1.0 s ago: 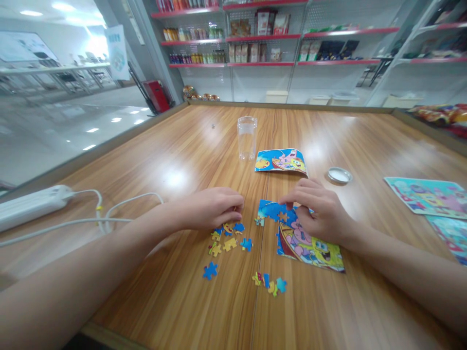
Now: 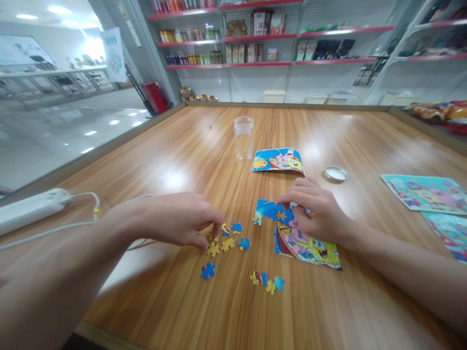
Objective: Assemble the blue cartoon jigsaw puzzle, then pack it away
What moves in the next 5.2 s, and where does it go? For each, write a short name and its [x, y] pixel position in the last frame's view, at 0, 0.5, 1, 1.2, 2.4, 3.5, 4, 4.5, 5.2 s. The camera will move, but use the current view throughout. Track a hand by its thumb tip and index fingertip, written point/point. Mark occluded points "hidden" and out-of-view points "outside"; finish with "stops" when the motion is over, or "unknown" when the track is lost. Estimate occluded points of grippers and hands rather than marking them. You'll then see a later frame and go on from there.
yellow puzzle piece: [228, 244] [228, 244] [242, 239] stops
yellow puzzle piece with red tip: [213, 250] [215, 251] [235, 249] [236, 248] [238, 254] stops
orange and blue striped puzzle piece: [225, 229] hidden hidden hidden [237, 225] hidden hidden hidden [236, 225]
blue puzzle piece with orange edge: [236, 227] [236, 227] [245, 223] stops
left hand: [205, 244]/[215, 241] [210, 254]/[214, 245] [230, 249]/[233, 248] [232, 253]/[233, 248] [233, 230]/[218, 232] [231, 250]/[235, 252] [230, 253]/[232, 259] [229, 241]/[231, 248] [230, 220]/[223, 227]
right hand: [296, 205]/[279, 205] [296, 206]/[281, 209] [295, 206]/[280, 209] [296, 206]/[281, 209] [298, 204]/[283, 208] [297, 205]/[284, 211] [296, 206]/[283, 211] [296, 205]/[283, 210] [301, 207]/[289, 215]

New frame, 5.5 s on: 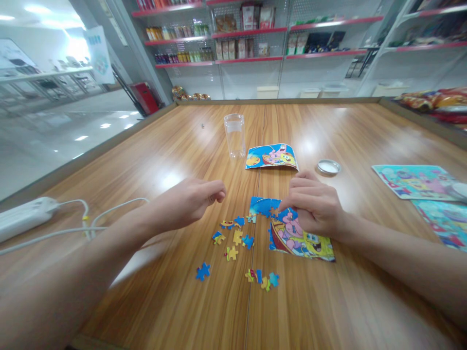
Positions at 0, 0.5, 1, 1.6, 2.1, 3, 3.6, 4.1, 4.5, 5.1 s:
solid blue puzzle piece: [203, 271] [203, 271] [203, 274] [212, 252] [216, 244] [247, 216] [269, 195] [270, 202] [272, 204] [271, 209]
left hand: [212, 196]/[220, 203] [197, 202]/[226, 206] [209, 262]/[221, 249] [210, 256]/[218, 243] [215, 248]/[225, 244] [247, 212]/[244, 214] [255, 226]/[267, 216] [253, 225]/[271, 204] [256, 249]/[273, 223] [256, 250]/[273, 227]
right hand: [294, 203]/[284, 213] [294, 206]/[282, 215] [295, 205]/[282, 216] [296, 206]/[282, 214] [295, 206]/[282, 214] [272, 224]/[264, 226] [271, 192]/[269, 199] [271, 206]/[265, 201] [274, 201]/[270, 201] [273, 208]/[270, 210]

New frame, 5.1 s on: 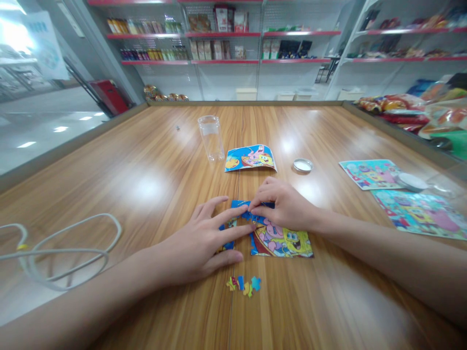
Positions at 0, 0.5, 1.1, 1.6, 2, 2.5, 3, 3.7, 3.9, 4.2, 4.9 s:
left hand: [239, 255]/[254, 229] [240, 256]/[255, 228] [237, 253]/[255, 225] [216, 230]/[218, 225] [215, 223]/[215, 228] [238, 225]/[228, 213] [235, 219]/[228, 219] [236, 218]/[226, 218] [236, 219]/[227, 218] [235, 218]/[225, 221] [226, 217]/[228, 218]
right hand: [253, 210]/[250, 212] [259, 194]/[254, 195] [254, 210]/[248, 196] [256, 207]/[250, 196] [262, 194]/[255, 196] [249, 214]/[238, 212] stops

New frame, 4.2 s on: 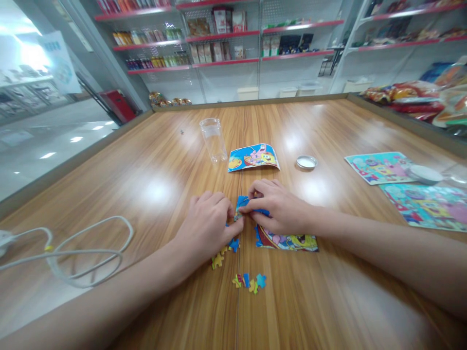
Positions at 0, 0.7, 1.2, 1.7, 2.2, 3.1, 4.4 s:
blue puzzle piece with orange edge: [227, 224] [222, 228] [222, 228] [222, 228] [210, 226] hidden hidden
left hand: [240, 217]/[230, 221] [230, 217]/[232, 217] [235, 215]/[231, 218] [234, 208]/[231, 211] [230, 220]/[234, 220] [231, 220]/[231, 219] [237, 220]/[238, 215]

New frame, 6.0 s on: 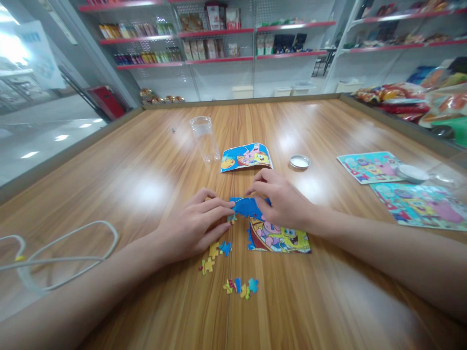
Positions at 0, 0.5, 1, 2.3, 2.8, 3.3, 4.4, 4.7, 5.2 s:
yellow and teal puzzle piece: [250, 288] [250, 288] [250, 288] [251, 288] [238, 231] [234, 214] [234, 228] stops
blue puzzle piece with orange edge: hidden hidden [199, 230] [207, 235] hidden hidden [209, 237] stops
left hand: [226, 225]/[237, 214] [225, 226]/[236, 218] [200, 214]/[202, 218] [224, 235]/[238, 216] [223, 232]/[240, 220] [233, 218]/[232, 224] [229, 223]/[239, 219] stops
right hand: [257, 196]/[247, 195] [242, 218]/[230, 196] [252, 197]/[243, 196] [254, 291]/[255, 282] [247, 226]/[243, 233] [240, 212]/[237, 208] [245, 229]/[243, 230] [246, 234]/[237, 234] [252, 221]/[239, 223]

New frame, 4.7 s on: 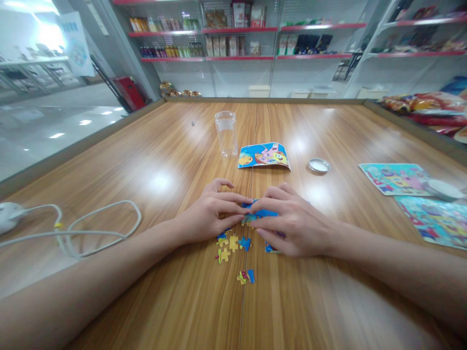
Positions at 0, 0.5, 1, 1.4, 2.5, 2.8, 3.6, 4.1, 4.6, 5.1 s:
orange and blue striped puzzle piece: [206, 218] [206, 218] [206, 218] [211, 221] [228, 212] [231, 209] hidden hidden hidden [222, 213]
left hand: [245, 217]/[253, 217] [245, 217]/[253, 217] [225, 230]/[227, 224] [227, 235]/[225, 229] [226, 216]/[226, 215] [235, 213]/[241, 210] [226, 212]/[222, 216] [228, 213]/[225, 218] [241, 252]/[242, 232] [227, 203]/[222, 209]
right hand: [262, 230]/[252, 230] [269, 218]/[255, 219] [272, 211]/[258, 210] [270, 212]/[256, 213] [268, 202]/[262, 205] [263, 209]/[258, 211] [268, 198]/[263, 203] [270, 201]/[263, 205] stops

